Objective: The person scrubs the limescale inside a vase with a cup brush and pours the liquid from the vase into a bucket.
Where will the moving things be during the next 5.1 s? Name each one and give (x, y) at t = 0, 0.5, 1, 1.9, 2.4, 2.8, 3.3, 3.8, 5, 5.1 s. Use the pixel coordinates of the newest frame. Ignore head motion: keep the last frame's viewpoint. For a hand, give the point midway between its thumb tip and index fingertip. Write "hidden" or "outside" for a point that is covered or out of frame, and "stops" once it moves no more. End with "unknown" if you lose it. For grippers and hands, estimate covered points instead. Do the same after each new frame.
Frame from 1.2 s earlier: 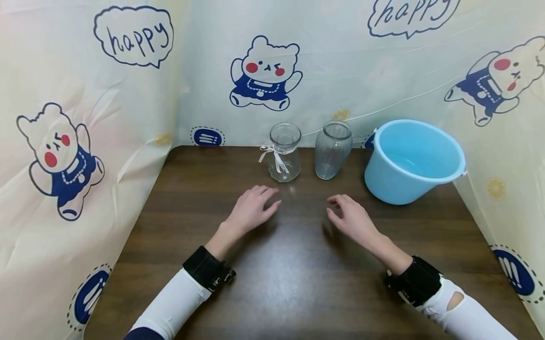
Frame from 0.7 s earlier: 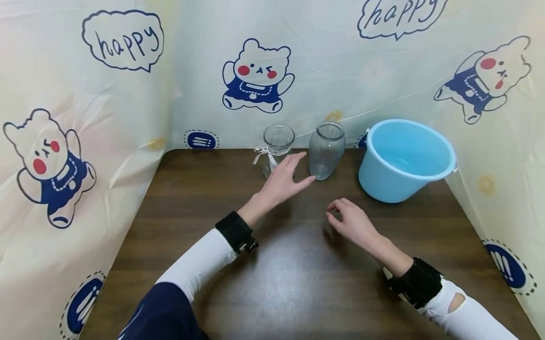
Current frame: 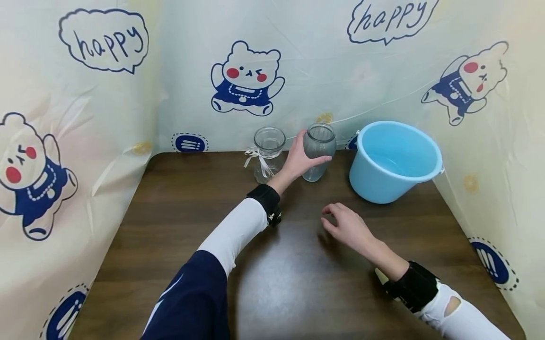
gray ribbed glass vase: (318, 152) (319, 155) (315, 162) (287, 197) (281, 203) stops
sponge cup brush with green handle: hidden hidden hidden hidden hidden hidden (370, 262) (370, 262) (366, 253) (363, 248)
left hand: (309, 141) (310, 143) (306, 150) (280, 188) (274, 196) (274, 198) (274, 199) (249, 184) (236, 197) (236, 197)
right hand: (315, 218) (314, 223) (314, 222) (308, 219) (307, 222) (307, 223) (315, 216) (328, 216) (337, 222) (335, 216)

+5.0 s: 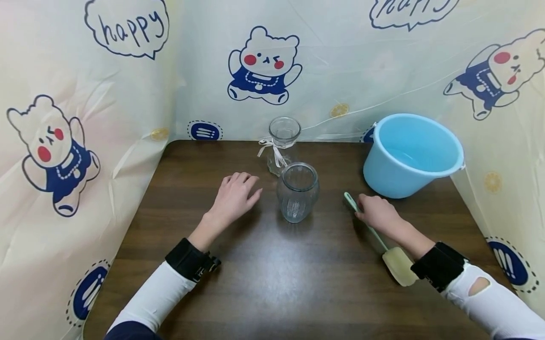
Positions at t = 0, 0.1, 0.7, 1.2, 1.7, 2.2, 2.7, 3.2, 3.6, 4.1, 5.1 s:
sponge cup brush with green handle: (381, 243) (379, 238) (356, 198) (356, 140) (337, 121) (308, 159) (304, 183) (306, 184) (304, 185) (290, 187) (290, 187)
left hand: (251, 185) (251, 185) (253, 188) (254, 190) (253, 193) (253, 195) (253, 195) (255, 195) (255, 194) (256, 194) (281, 183)
right hand: (351, 213) (350, 206) (347, 175) (357, 117) (336, 95) (305, 139) (299, 172) (302, 171) (302, 173) (306, 176) (286, 168)

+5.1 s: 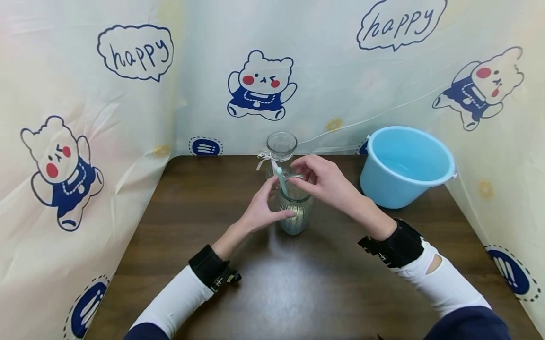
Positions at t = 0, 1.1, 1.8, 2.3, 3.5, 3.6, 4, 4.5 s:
sponge cup brush with green handle: (287, 196) (302, 176) (299, 180) (297, 184) (293, 175) stops
right hand: (283, 177) (294, 151) (290, 156) (289, 159) (283, 153) stops

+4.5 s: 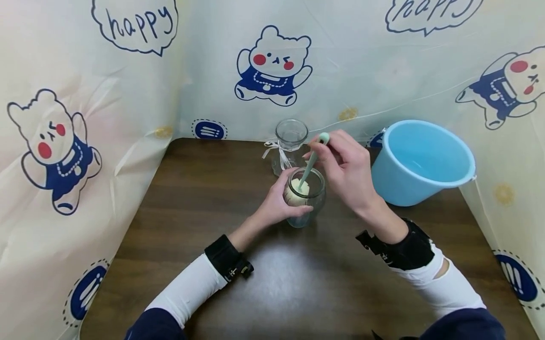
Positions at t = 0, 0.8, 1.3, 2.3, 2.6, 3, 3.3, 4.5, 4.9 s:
sponge cup brush with green handle: (307, 171) (304, 177) (309, 174) (310, 166) (304, 176) (312, 169) (314, 170) (316, 177) (309, 186)
right hand: (301, 150) (298, 155) (308, 148) (306, 144) (301, 149) (309, 143) (310, 144) (309, 157) (302, 166)

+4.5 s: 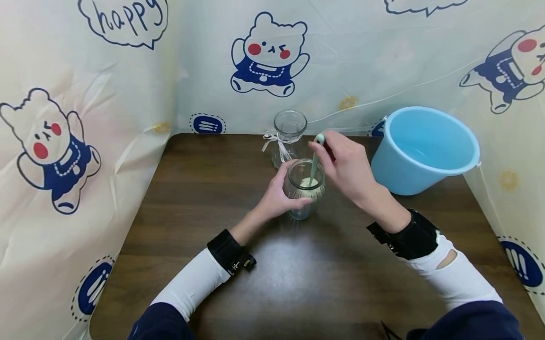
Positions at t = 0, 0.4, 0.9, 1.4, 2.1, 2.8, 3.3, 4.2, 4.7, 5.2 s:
sponge cup brush with green handle: (313, 170) (307, 179) (310, 177) (312, 176) (313, 175) (317, 171) (316, 174) (313, 172) (310, 170) (311, 167)
right hand: (306, 150) (299, 159) (303, 157) (307, 154) (311, 153) (316, 149) (315, 150) (309, 146) (308, 145) (311, 138)

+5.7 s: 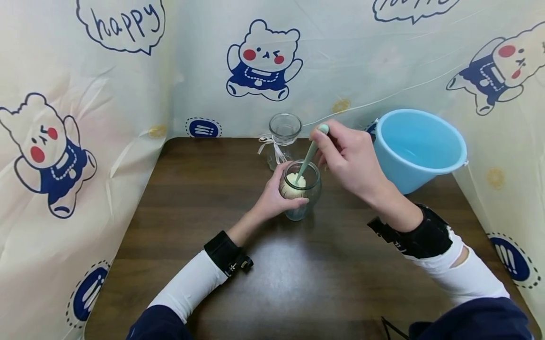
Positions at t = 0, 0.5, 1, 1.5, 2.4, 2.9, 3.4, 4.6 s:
right hand: (304, 140) (299, 147) (293, 150) (296, 147) (303, 142) (306, 143) (309, 142) (312, 142)

